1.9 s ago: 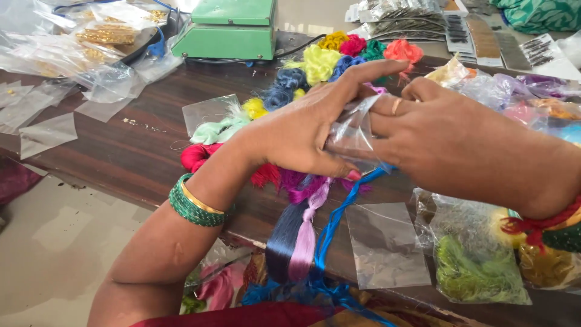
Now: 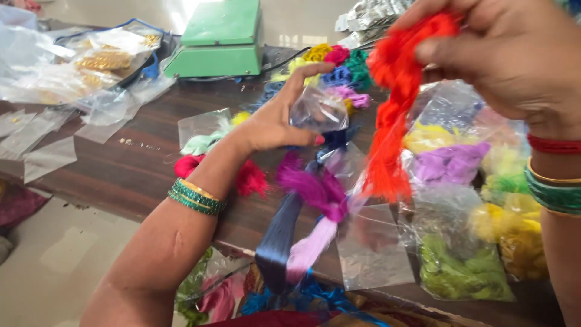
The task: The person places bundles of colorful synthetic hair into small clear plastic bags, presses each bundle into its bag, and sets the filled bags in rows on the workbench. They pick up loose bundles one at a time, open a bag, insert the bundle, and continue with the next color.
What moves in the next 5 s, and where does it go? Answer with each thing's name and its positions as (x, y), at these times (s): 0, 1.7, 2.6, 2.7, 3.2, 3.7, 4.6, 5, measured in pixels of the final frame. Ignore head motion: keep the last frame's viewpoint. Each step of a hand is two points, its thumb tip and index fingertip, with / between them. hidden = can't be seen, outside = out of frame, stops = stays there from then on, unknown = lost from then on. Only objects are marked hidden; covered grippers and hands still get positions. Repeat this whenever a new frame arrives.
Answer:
clear plastic bag: (319, 111) (312, 120) (316, 114) (320, 120) (331, 104) (341, 108) (348, 107) (351, 112)
bright red hair bundle: (399, 95) (330, 55) (314, 117) (318, 124) (326, 109) (341, 115) (350, 114) (351, 120)
left hand: (311, 141)/(329, 65) (319, 140)/(332, 58) (329, 123)/(331, 46) (334, 124)/(336, 57) (328, 138)/(341, 74) (330, 137)/(348, 84) (336, 129)/(353, 89) (339, 121)/(351, 81)
right hand: (423, 33)/(405, 19) (343, 17)/(338, 1) (356, 133)/(339, 127) (342, 135)/(339, 127) (376, 115)/(343, 98) (398, 107)/(379, 98) (405, 107)/(398, 84) (416, 142)/(385, 127)

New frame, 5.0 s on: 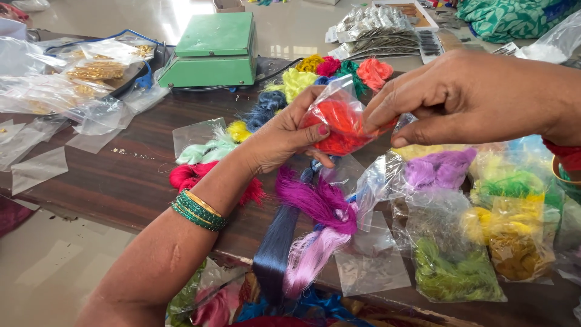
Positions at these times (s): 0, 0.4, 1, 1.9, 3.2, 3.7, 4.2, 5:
clear plastic bag: (340, 118) (339, 133) (340, 128) (347, 140) (348, 131) (488, 87) outside (536, 183)
bright red hair bundle: (340, 125) (331, 136) (340, 133) (348, 146) (348, 133) (487, 90) outside (536, 186)
magenta hair bundle: (315, 199) (315, 199) (315, 199) (315, 199) (315, 199) (303, 185) (235, 176) (262, 183)
long slate blue hair bundle: (274, 247) (274, 247) (274, 247) (274, 247) (274, 247) (283, 220) (233, 262) (231, 253)
long light pink hair bundle: (310, 258) (310, 258) (310, 258) (310, 258) (310, 258) (300, 281) (258, 260) (282, 258)
long bright blue hair strand: (316, 302) (316, 302) (316, 302) (316, 302) (316, 302) (316, 302) (257, 263) (261, 271)
flat clear plastic bag: (370, 258) (370, 258) (370, 258) (370, 258) (370, 258) (375, 251) (292, 194) (282, 205)
crumpled clear plastic bag: (374, 186) (374, 186) (374, 186) (374, 186) (374, 186) (369, 179) (295, 157) (287, 156)
left hand: (328, 127)/(339, 90) (332, 154)/(351, 112) (329, 143)/(346, 104) (331, 115)/(334, 112) (328, 106)/(330, 101) (382, 264)/(383, 181) (292, 201)/(294, 164) (318, 230)/(319, 169)
right hand: (399, 145)/(371, 131) (374, 155)/(354, 142) (392, 140)/(373, 130) (370, 116)/(378, 109) (352, 114)/(348, 89) unknown

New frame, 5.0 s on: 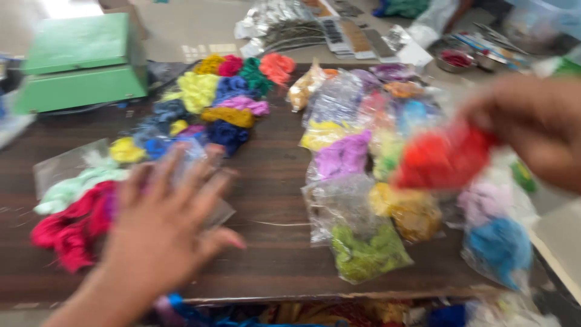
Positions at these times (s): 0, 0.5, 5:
clear plastic bag: (443, 154) (452, 228) (421, 226)
bright red hair bundle: (443, 158) (452, 231) (421, 226)
long slate blue hair bundle: (155, 266) (149, 251) (149, 251)
left hand: (243, 240)/(233, 175) (351, 323)/(374, 279) outside
right hand: (503, 126)/(481, 120) (444, 238)/(463, 195) unknown

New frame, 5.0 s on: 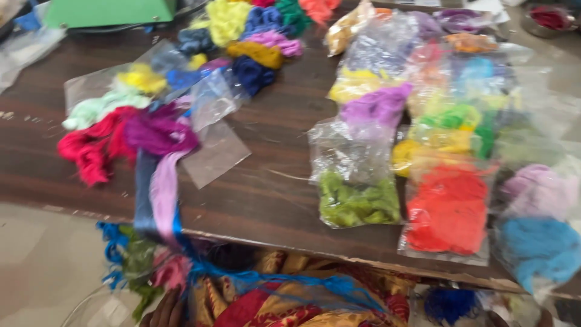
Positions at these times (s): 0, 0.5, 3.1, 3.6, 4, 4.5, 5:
clear plastic bag: hidden hidden outside outside outside (333, 48) (321, 66)
small coral hair bundle: hidden outside (559, 285) (480, 289) hidden hidden hidden
left hand: (191, 310)/(181, 295) (194, 301)/(185, 276) unknown

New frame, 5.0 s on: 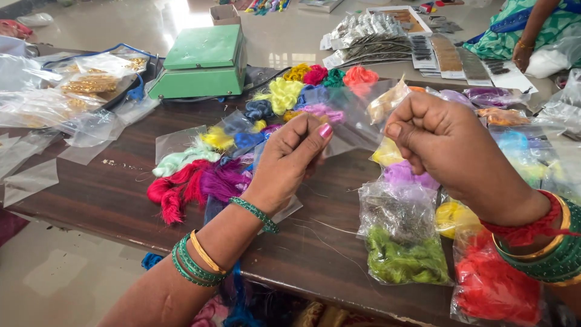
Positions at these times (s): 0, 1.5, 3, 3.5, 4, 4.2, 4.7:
clear plastic bag: (356, 123) (341, 168) (328, 79) (334, 96) (343, 122) (366, 159) (348, 125)
left hand: (323, 129)/(321, 144) (339, 147)/(326, 151) (326, 93)/(319, 84) (367, 134)/(361, 92) (344, 172)/(356, 74) (345, 172)/(366, 80) (353, 155)/(354, 86)
right hand: (391, 128)/(390, 139) (358, 201)/(346, 175) (364, 138)/(355, 117) unknown

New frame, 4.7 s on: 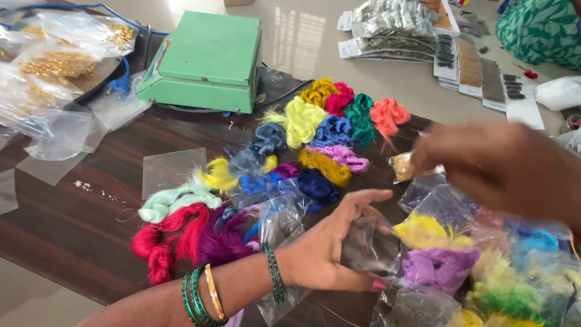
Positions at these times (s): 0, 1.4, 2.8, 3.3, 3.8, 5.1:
clear plastic bag: (370, 245) (352, 218) (349, 214) (357, 212) (360, 224) (381, 233)
cornflower blue hair bundle: (333, 131) (383, 71) (368, 210) (365, 212) (360, 222) (377, 235)
left hand: (371, 288)/(384, 195) (358, 262)/(360, 170) (354, 232)/(371, 181) (349, 214)/(371, 186) (347, 206)/(374, 196) (365, 230)/(367, 219)
right hand: (430, 181)/(413, 176) (377, 85)/(373, 66) (384, 221)/(371, 195) (392, 218)/(371, 200) (382, 231)/(374, 212) (386, 254)/(379, 210)

